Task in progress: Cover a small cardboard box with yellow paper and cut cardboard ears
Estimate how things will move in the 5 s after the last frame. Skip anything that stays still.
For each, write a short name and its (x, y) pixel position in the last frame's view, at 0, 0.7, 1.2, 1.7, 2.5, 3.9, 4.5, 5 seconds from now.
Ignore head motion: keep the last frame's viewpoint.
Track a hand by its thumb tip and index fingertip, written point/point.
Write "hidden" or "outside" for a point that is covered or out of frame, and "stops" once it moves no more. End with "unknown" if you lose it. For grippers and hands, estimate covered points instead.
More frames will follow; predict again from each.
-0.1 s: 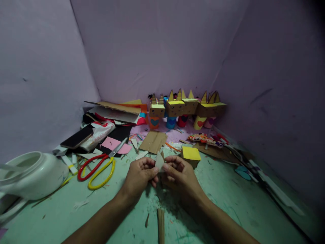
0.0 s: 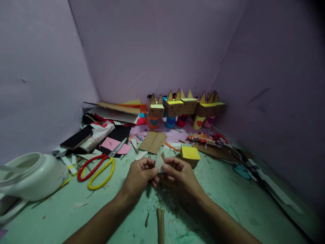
small cardboard triangle pieces: (159, 162) (159, 162) (160, 162) (161, 162) (156, 163) (158, 170) (159, 171) (147, 162)
left hand: (161, 168)/(158, 168) (160, 168)/(154, 170) (158, 167)/(152, 168) (162, 167)/(156, 168) (161, 169)/(160, 167) (159, 170)/(155, 166) (159, 171)/(158, 171) (143, 159)/(143, 158)
right hand: (162, 165)/(164, 162) (163, 167)/(161, 163) (166, 165)/(167, 159) (163, 163)/(169, 166) (160, 170)/(167, 171) (160, 180)/(161, 175) (161, 177)/(163, 174) (161, 171)/(159, 163)

